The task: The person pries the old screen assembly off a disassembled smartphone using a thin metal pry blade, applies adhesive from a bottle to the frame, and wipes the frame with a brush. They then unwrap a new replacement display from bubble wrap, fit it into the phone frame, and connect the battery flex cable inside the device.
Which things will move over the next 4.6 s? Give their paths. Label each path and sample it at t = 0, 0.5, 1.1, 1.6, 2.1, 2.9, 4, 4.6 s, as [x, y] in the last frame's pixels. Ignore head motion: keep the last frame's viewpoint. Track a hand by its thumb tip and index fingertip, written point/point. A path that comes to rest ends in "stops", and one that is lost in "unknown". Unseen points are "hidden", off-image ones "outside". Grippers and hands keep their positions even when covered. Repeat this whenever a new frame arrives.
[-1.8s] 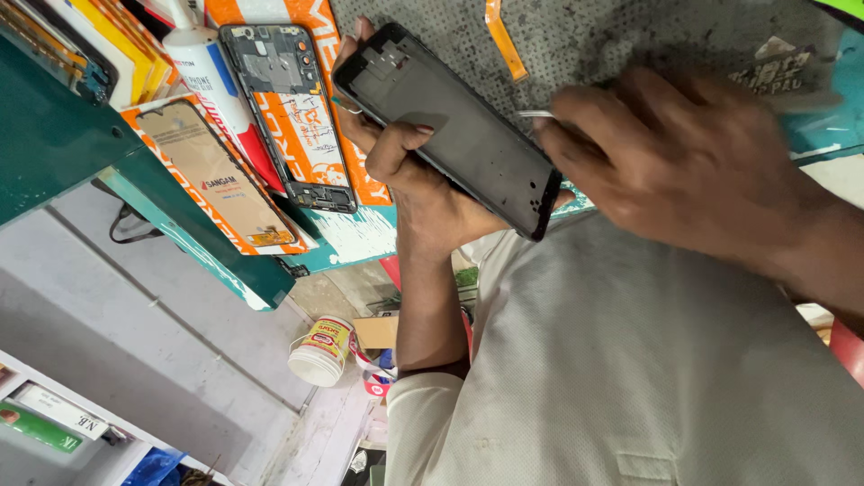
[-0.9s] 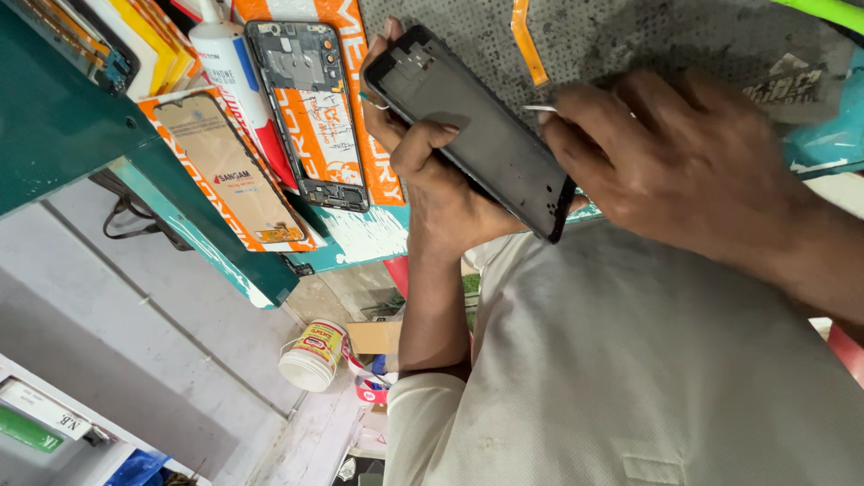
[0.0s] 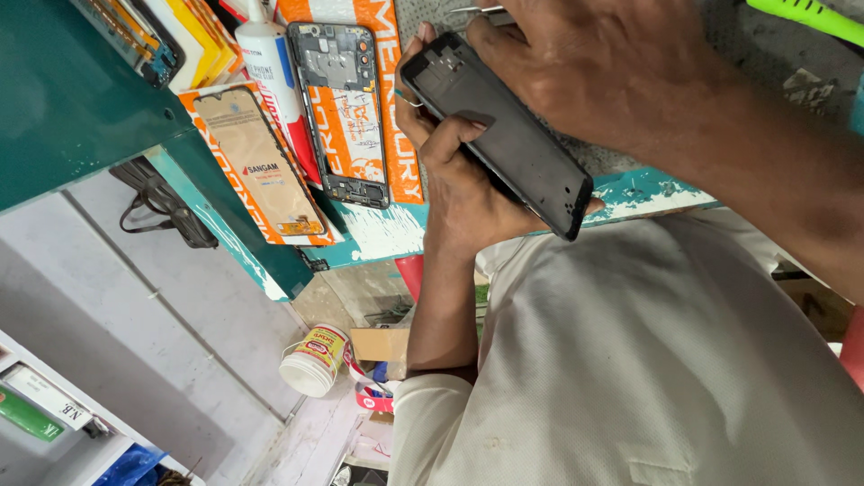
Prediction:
black smartphone frame with gray plate: [497, 135] [497, 132] [493, 131] [485, 134] stops
thin metal pry tool: [491, 9] [510, 12] [599, 130] [632, 161] [611, 167] [602, 164] stops
left hand: [590, 183]/[469, 121] [591, 180]/[474, 117] [589, 166]/[470, 119] [575, 166]/[457, 123] [564, 159]/[452, 129] stops
right hand: [534, 60]/[516, 32] [549, 69]/[533, 47] [633, 159]/[610, 138] [633, 190]/[630, 173] [627, 190]/[628, 180] [614, 194]/[639, 175] [616, 182]/[636, 171] [613, 179]/[620, 166]

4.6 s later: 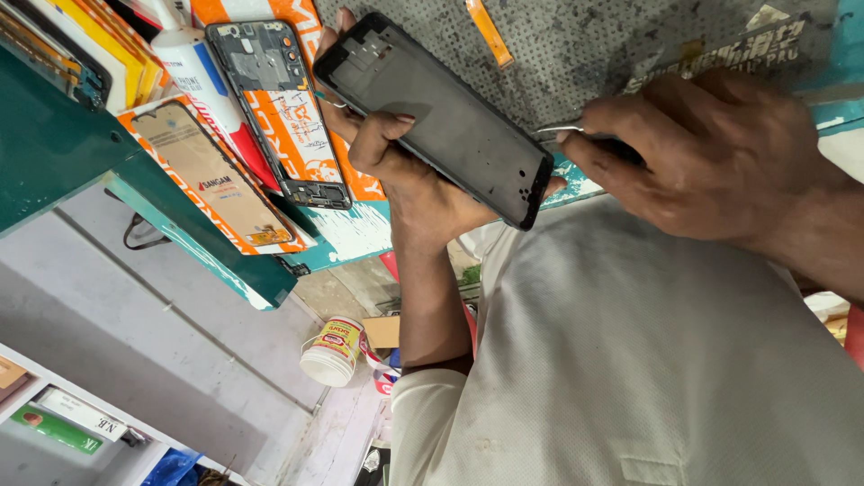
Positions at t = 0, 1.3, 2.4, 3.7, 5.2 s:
thin metal pry tool: [575, 130] [571, 124] [571, 126] [567, 122] [450, 24]
left hand: [531, 132]/[400, 115] [530, 133]/[400, 116] [528, 133]/[402, 121] [533, 138]/[403, 121] [559, 158]/[420, 119]
right hand: [585, 149]/[591, 134] [588, 144]/[587, 130] [586, 148]/[587, 130] [580, 138]/[577, 124] [506, 69]/[488, 35]

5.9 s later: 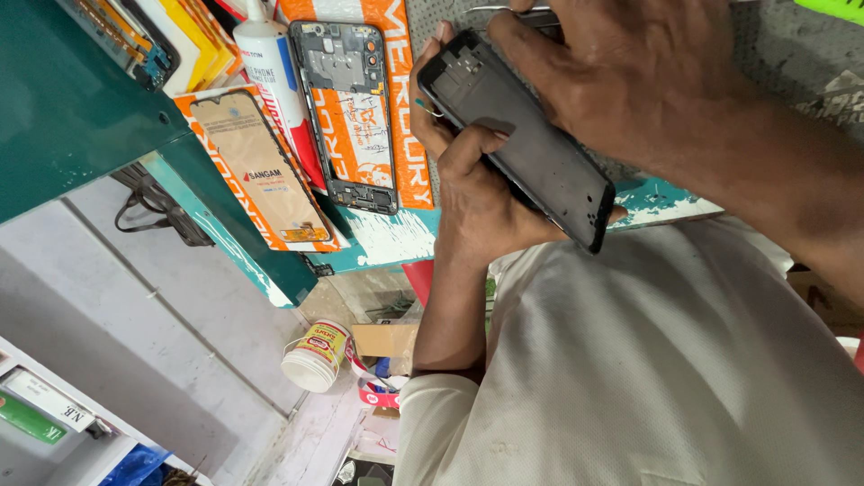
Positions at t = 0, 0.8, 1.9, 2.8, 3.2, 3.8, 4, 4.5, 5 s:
black smartphone frame with gray plate: [516, 139] [495, 177] [510, 190] [496, 202] [411, 148] [438, 187] [473, 215] [446, 180] [498, 205]
green and black toothbrush: [826, 7] [826, 7] [630, 87] [583, 51] [653, 209] [682, 216] [671, 97] [771, 96] [777, 84]
left hand: [609, 185]/[488, 131] [555, 194]/[440, 144] [617, 273]/[454, 177] [600, 239]/[440, 211] [338, 178]/[264, 55] [348, 198]/[285, 56] [381, 211]/[341, 57] [359, 195]/[294, 22] [438, 189]/[386, 78]
right hand: [559, 71]/[541, 40] outside [666, 113]/[634, 66] [647, 119]/[584, 44] [721, 259]/[661, 197] [702, 254]/[634, 189] [698, 152]/[629, 75] [811, 145]/[786, 83] [731, 122]/[655, 74]

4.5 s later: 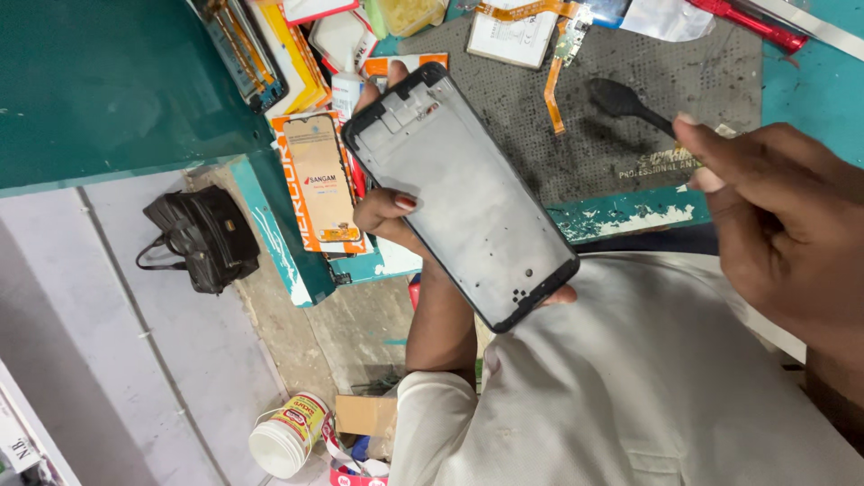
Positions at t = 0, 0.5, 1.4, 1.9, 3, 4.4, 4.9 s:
black smartphone frame with gray plate: [460, 197] [499, 216] [464, 158] [483, 125] [399, 184] [410, 178] [462, 176]
green and black toothbrush: [675, 131] [664, 105] [685, 71] stops
left hand: [395, 195]/[372, 79] [455, 198]/[429, 116] [394, 178]/[346, 82] [445, 191]/[387, 100] [297, 257]/[332, 116] [315, 258]/[351, 108] [456, 256]/[424, 116]
right hand: [709, 169]/[680, 120] [650, 140]/[596, 97] [652, 107]/[654, 54] [584, 172]/[559, 119] unknown

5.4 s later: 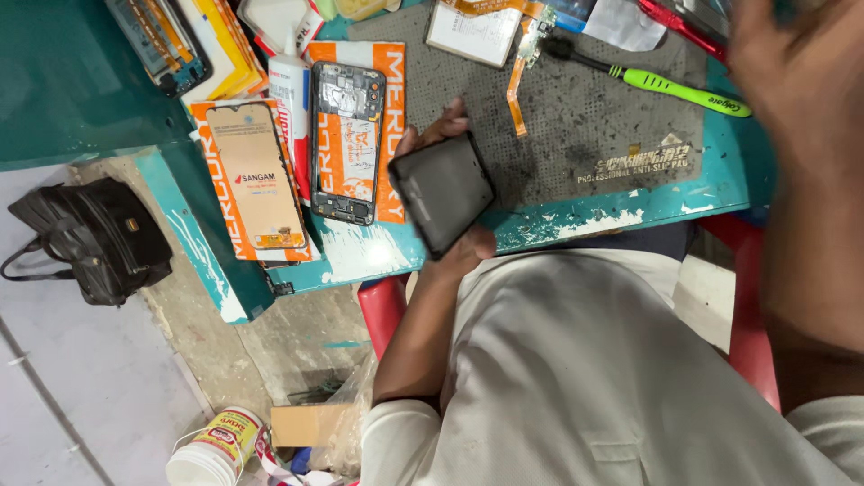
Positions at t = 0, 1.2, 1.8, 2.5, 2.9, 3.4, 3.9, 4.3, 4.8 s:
black smartphone frame with gray plate: [443, 193] [426, 224] [421, 223] stops
thin metal pry tool: hidden [503, 86] [527, 95] [518, 98] [518, 102] [516, 88] [516, 95] [519, 95] [522, 92]
left hand: [495, 261]/[412, 133] [483, 307]/[390, 181] [483, 310]/[384, 180] [485, 306]/[389, 183] [484, 308]/[391, 184] [479, 304]/[387, 178] [477, 306]/[382, 184] stops
right hand: [723, 5]/outside [519, 182]/[501, 150] [524, 186]/[502, 163] [525, 180]/[502, 159] [525, 177]/[501, 160] [517, 176]/[497, 152] stops

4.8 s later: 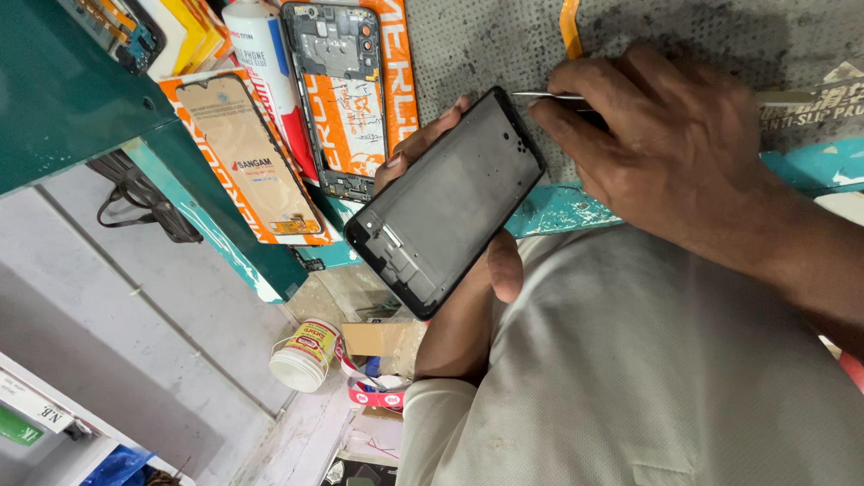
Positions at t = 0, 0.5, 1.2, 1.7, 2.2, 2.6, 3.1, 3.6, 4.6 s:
thin metal pry tool: [564, 96] [558, 93] [556, 97] [545, 79] stops
left hand: [517, 301]/[392, 155] [519, 300]/[393, 151] [520, 302]/[392, 152] [514, 297]/[388, 153] [495, 307]/[372, 156] [494, 312]/[369, 161] [498, 300]/[377, 157] [502, 299]/[378, 155] [509, 301]/[380, 157]
right hand: [573, 121]/[548, 102] [573, 125]/[545, 102] [571, 129]/[544, 105] [549, 116]/[535, 93] [561, 116]/[543, 91] [570, 105]/[549, 90] [556, 115]/[541, 90] [546, 117]/[535, 87] [565, 116]/[542, 89]

